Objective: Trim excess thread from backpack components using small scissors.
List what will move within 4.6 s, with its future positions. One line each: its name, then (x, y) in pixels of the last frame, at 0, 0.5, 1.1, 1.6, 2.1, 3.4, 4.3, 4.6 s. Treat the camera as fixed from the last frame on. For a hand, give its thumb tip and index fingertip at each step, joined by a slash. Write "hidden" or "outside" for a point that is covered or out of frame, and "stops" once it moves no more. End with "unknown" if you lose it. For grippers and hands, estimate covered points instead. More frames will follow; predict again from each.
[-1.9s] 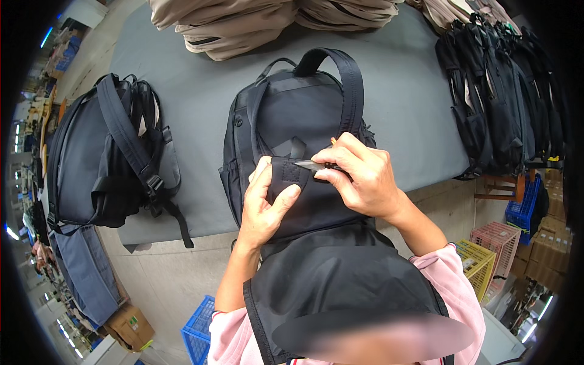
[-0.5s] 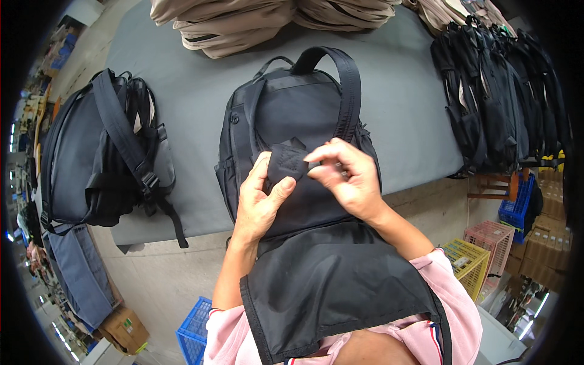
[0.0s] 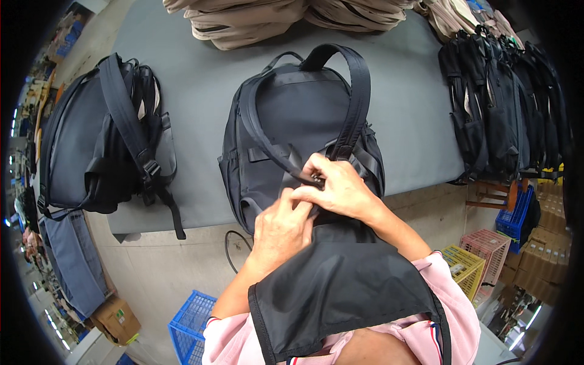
small thread snips with orange cord: (316, 179) (326, 129) (329, 153) (271, 172) (299, 145) (318, 176) (324, 177) (328, 150)
left hand: (311, 215)/(307, 202) (314, 196)/(305, 178) (285, 119)/(279, 105) (225, 160)/(225, 160) (274, 148)/(267, 136) (293, 181)/(276, 149) (293, 180)/(282, 148) (290, 181)/(296, 158)
right hand: (299, 186)/(311, 175) (304, 136)/(298, 129) (308, 145)/(304, 140) (273, 172)/(258, 155) (289, 153)/(290, 136) (311, 183)/(312, 168) (317, 185)/(312, 164) (310, 161)/(314, 160)

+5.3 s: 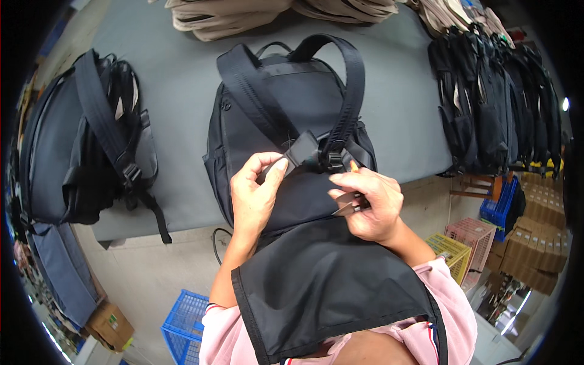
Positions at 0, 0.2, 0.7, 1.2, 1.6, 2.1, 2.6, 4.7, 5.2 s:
black backpack: (287, 144) (292, 138) (288, 143) (287, 142) (278, 152) (278, 149) (296, 148) (317, 106) (332, 111)
small thread snips with orange cord: (354, 203) (327, 159) (317, 164) (324, 164) (307, 154) (268, 222) (311, 197) (378, 165) (399, 169)
left hand: (281, 161)/(283, 158) (284, 161)/(286, 159) (285, 169)/(288, 170) (288, 166)/(291, 167) (223, 104)/(224, 87) (234, 183)/(226, 194) (249, 185)/(260, 187) (341, 188)/(334, 183) (343, 157)/(354, 150)
right hand: (331, 183)/(333, 170) (316, 169)/(322, 149) (319, 172)/(320, 155) (320, 171)/(323, 156) (304, 164)/(303, 145) (277, 219)/(246, 206) (294, 196)/(303, 190) (376, 156)/(378, 144) (365, 161)/(379, 161)

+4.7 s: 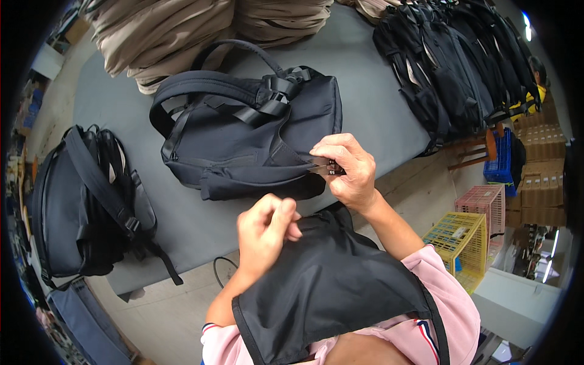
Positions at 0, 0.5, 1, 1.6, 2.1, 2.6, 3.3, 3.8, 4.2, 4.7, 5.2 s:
black backpack: (255, 135) (270, 135) (273, 139) (274, 136) stops
small thread snips with orange cord: (327, 168) (351, 165) (337, 163) (331, 159) (330, 156) (323, 160) (323, 160) (327, 163) (319, 163) (324, 168) (318, 167)
left hand: (291, 199)/(287, 196) (294, 171)/(296, 162) (297, 177)/(297, 171) (299, 177)/(297, 172) (299, 175)/(296, 171) (298, 176)/(297, 171) (296, 176)/(292, 170) (295, 178)/(292, 171) (294, 180)/(290, 173) (297, 180)/(297, 176) (298, 179)/(295, 175)
right hand: (326, 160)/(317, 150) (314, 168)/(328, 163) (342, 170)/(339, 149) (339, 165)/(330, 153) (341, 162)/(331, 148) (338, 166)/(331, 153) (337, 162)/(327, 150) (339, 166)/(332, 153) (337, 167)/(334, 161) (343, 173)/(339, 164) (337, 171)/(333, 164)

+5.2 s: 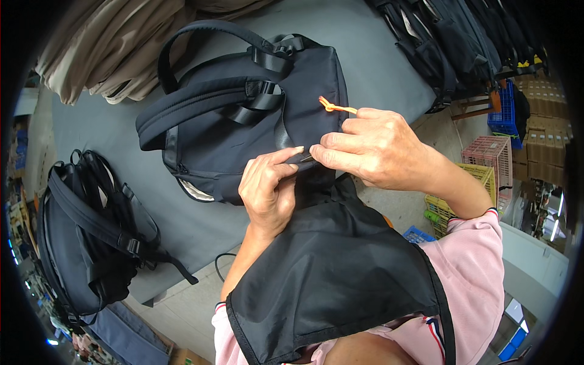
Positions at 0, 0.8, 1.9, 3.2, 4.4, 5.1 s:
small thread snips with orange cord: (312, 157) (347, 167) (314, 68) (337, 80) (324, 71) (343, 65)
left hand: (291, 168)/(287, 168) (300, 196)/(293, 199) (278, 66)/(266, 52) (286, 71)/(284, 83) stops
right hand: (335, 160)/(330, 152) (332, 169)/(332, 152) (303, 77)/(304, 65) (342, 88)/(332, 71) (323, 86)/(310, 73) (326, 78)/(326, 72)

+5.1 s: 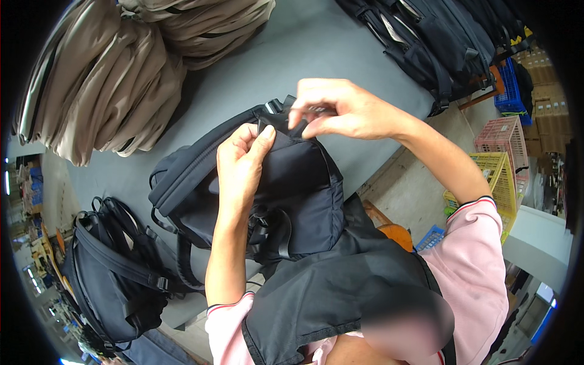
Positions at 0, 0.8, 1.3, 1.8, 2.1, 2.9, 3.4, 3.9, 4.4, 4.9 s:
black backpack: (254, 187) (252, 186) (252, 187) (250, 188) (249, 189) (249, 188) (249, 187) (250, 186) (247, 183) (241, 185)
small thread snips with orange cord: (319, 111) (328, 111) (323, 136) (321, 140) (324, 140) (322, 129) (324, 104) (317, 134) (321, 108) (314, 136)
left hand: (270, 128)/(272, 137) (268, 128)/(270, 141) (268, 130)/(268, 142) (270, 133)/(270, 144) (270, 133)/(270, 145) (269, 133)/(270, 144) (269, 132)/(270, 143) (271, 131)/(271, 142) (271, 124)/(265, 125) (257, 140)/(256, 136)
right hand: (305, 128)/(305, 122) (323, 129)/(316, 109) (331, 144)/(321, 128) (331, 143)/(321, 131) (333, 144)/(324, 131) (315, 143)/(308, 120) (318, 133)/(320, 130) (320, 140)/(321, 129) (317, 127)/(310, 110) (300, 143)/(305, 141)

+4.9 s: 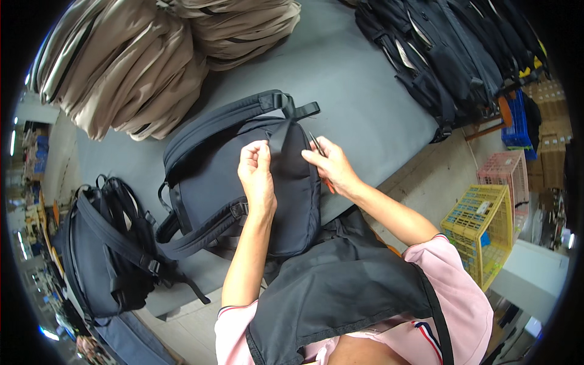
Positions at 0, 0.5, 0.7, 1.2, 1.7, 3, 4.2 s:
black backpack: (245, 184) (273, 201) (281, 200) (284, 197) (283, 195) (288, 197) (285, 193)
small thread snips with orange cord: (318, 148) (314, 124) (330, 116) (348, 144) (343, 150) (315, 141) (336, 159)
left hand: (266, 145)/(265, 141) (316, 181)/(316, 178) (327, 168)/(313, 169) (345, 165)/(325, 155) (347, 171)/(328, 158) (338, 184)/(316, 183) (341, 182)/(317, 171)
right hand: (305, 153)/(310, 152) (313, 136)/(313, 131) (323, 141)/(317, 139) (351, 148)/(344, 133) (351, 150)/(340, 141) (311, 157)/(304, 164) (339, 164)/(333, 153)

